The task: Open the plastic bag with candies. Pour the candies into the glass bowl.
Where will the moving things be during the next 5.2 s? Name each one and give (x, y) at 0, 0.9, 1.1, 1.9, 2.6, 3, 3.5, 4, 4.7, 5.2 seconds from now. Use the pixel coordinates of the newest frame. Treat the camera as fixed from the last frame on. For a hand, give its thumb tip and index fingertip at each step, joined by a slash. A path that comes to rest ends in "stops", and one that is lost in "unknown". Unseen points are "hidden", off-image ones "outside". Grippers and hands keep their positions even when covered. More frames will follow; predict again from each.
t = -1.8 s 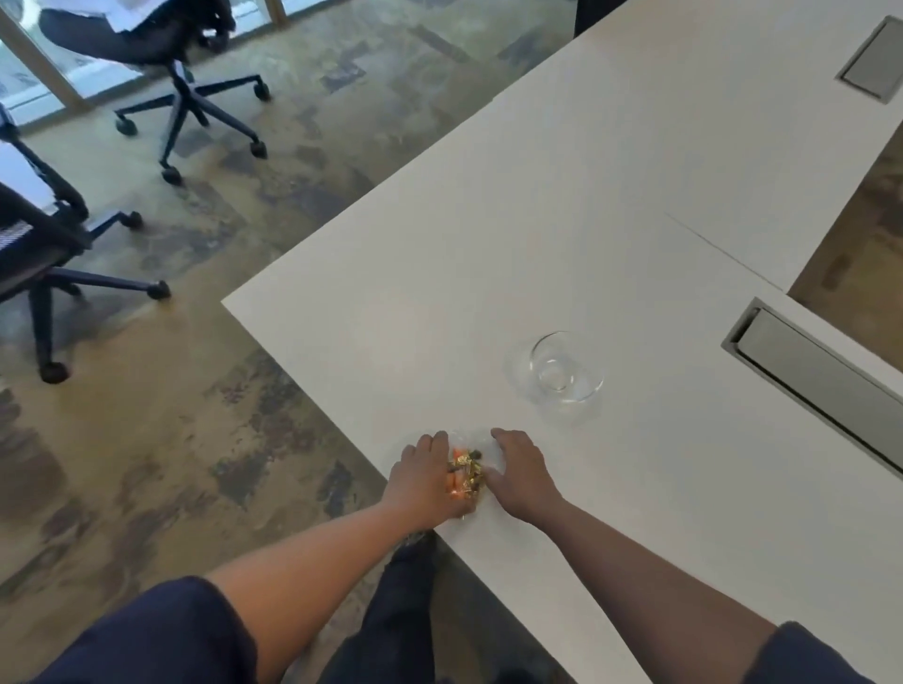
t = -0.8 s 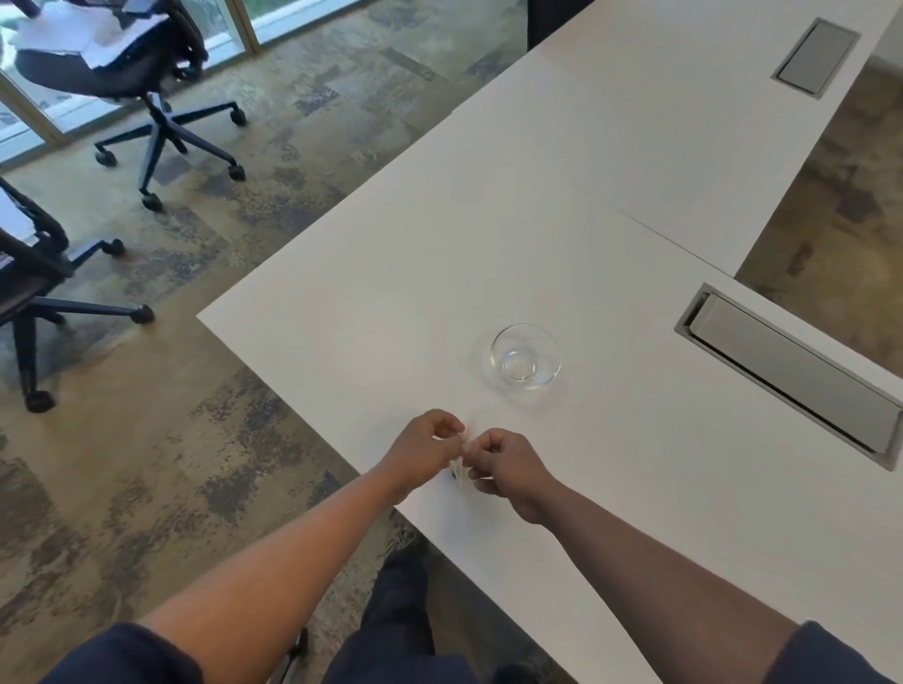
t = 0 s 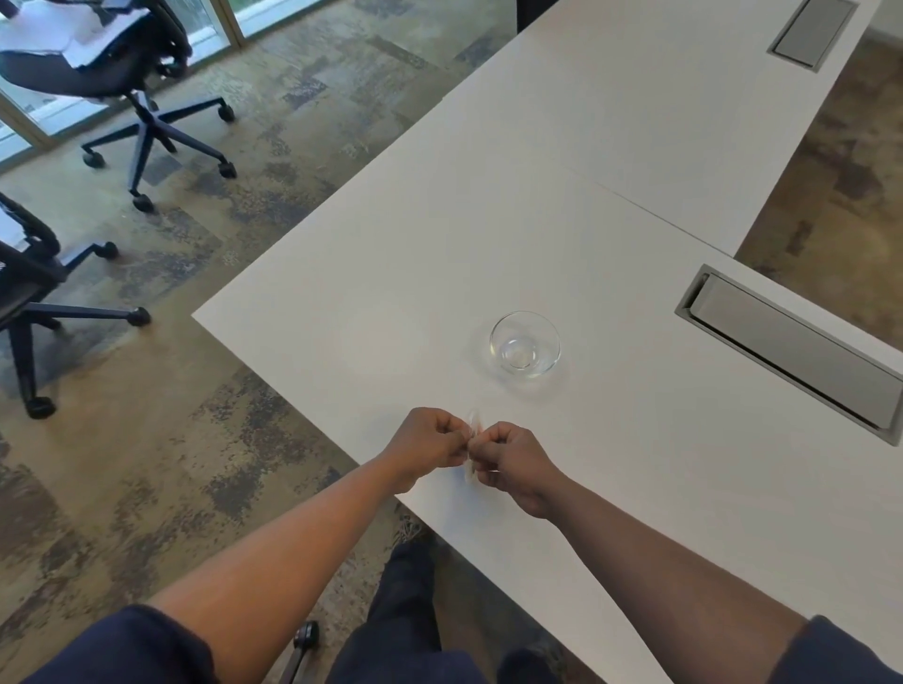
clear plastic bag: (471, 448) (477, 444) (476, 443) (474, 436) (481, 438) (484, 440) (482, 447) (496, 433) (563, 410) (587, 377)
bunch of colorful wrapped candies: (471, 454) (474, 433) (472, 429) (472, 429) (477, 439) (483, 445) (477, 457) (491, 434) (552, 409) (589, 388)
left hand: (464, 438)/(469, 444) (469, 459)/(464, 458) (473, 460)/(464, 460) (453, 452)/(453, 456) (472, 440)/(460, 436) (473, 435)/(472, 431) (470, 428)/(467, 440) (468, 424)/(473, 424) (561, 375)/(565, 381) (502, 337)/(515, 333)
right hand: (469, 449)/(480, 451) (478, 460)/(477, 469) (475, 449)/(475, 465) (476, 442)/(469, 462) (491, 446)/(496, 472) (489, 443)/(492, 472) (482, 437)/(498, 452) (517, 436)/(523, 448) (585, 369)/(532, 380) (617, 367)/(589, 376)

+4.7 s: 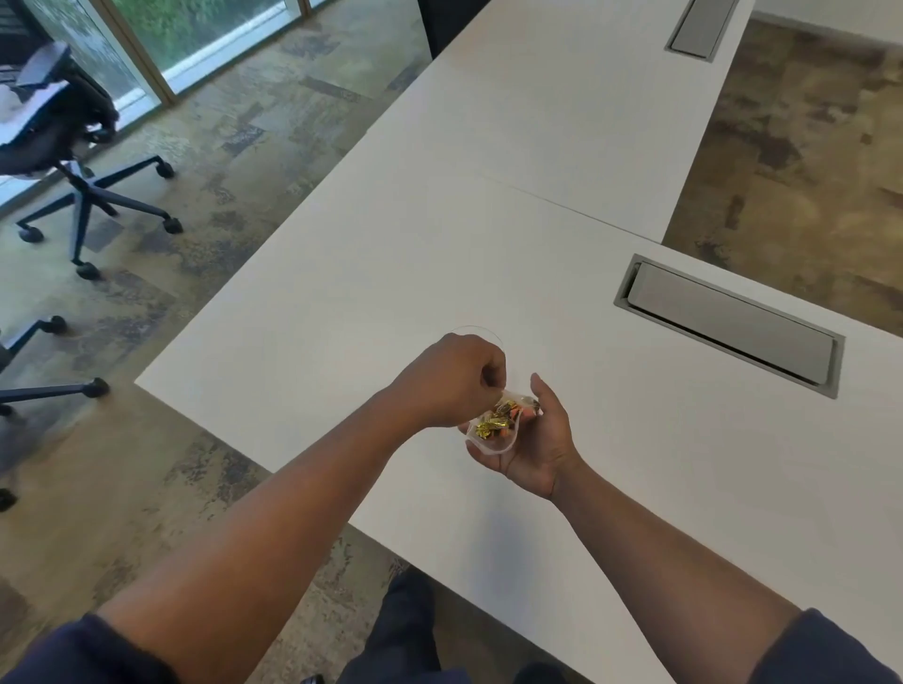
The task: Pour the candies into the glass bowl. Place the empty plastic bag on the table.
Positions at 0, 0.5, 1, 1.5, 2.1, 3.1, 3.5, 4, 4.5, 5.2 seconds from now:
clear plastic bag: (497, 422) (526, 382) (493, 353) (467, 337) (509, 358) (696, 379) (740, 415) (781, 408) (797, 443) (550, 493)
bunch of colorful wrapped candies: (498, 420) (538, 392) (497, 363) (469, 366) stops
left hand: (491, 388)/(496, 392) (441, 357)/(455, 350) (446, 374)/(438, 358) (448, 372)/(436, 353) (491, 378)/(469, 332) (658, 412)/(615, 368) (655, 442)/(643, 405) (700, 393)/(691, 372) (730, 366)/(724, 363) (525, 451)/(527, 454)
right hand: (522, 376)/(475, 395) (556, 368)/(533, 381) (532, 329)/(509, 345) (493, 308)/(487, 313) (559, 340)/(527, 357) (669, 408)/(667, 418) (723, 423)/(709, 429) (751, 412)/(742, 408) (775, 386)/(769, 388) (550, 453)/(549, 455)

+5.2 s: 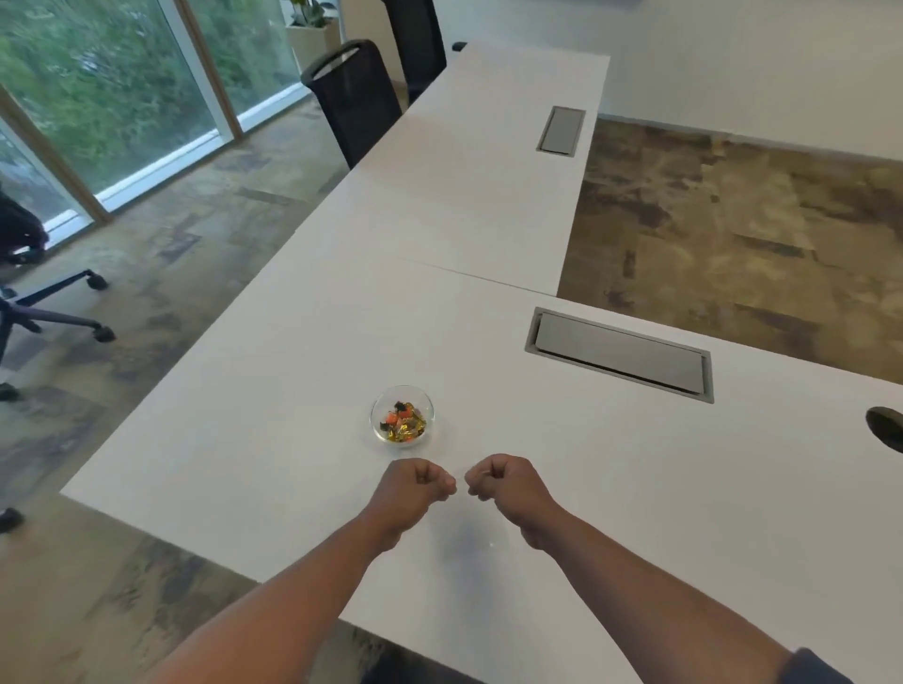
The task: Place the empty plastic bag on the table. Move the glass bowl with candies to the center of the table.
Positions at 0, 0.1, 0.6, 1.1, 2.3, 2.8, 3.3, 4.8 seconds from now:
clear plastic bag: (463, 511) (446, 506) (407, 497) (400, 494) stops
bunch of colorful wrapped candies: (404, 422) (404, 422) (404, 422) (404, 422) (400, 421) (403, 408) (526, 399) (609, 471)
small glass bowl: (402, 416) (402, 416) (402, 416) (402, 416) (402, 415) (404, 402) (530, 391) (612, 465)
left hand: (451, 486)/(453, 488) (436, 490)/(436, 492) (396, 492)/(391, 501) (375, 509)/(375, 515) (363, 404)/(380, 391) (373, 387)/(391, 374) (495, 363)/(518, 353) (583, 429)/(606, 431)
right hand: (473, 484)/(470, 484) (456, 488)/(453, 489) (420, 478)/(422, 485) (428, 500)/(440, 464) (430, 392)/(420, 385) (431, 379)/(417, 373) (564, 373)/(548, 362) (639, 460)/(630, 448)

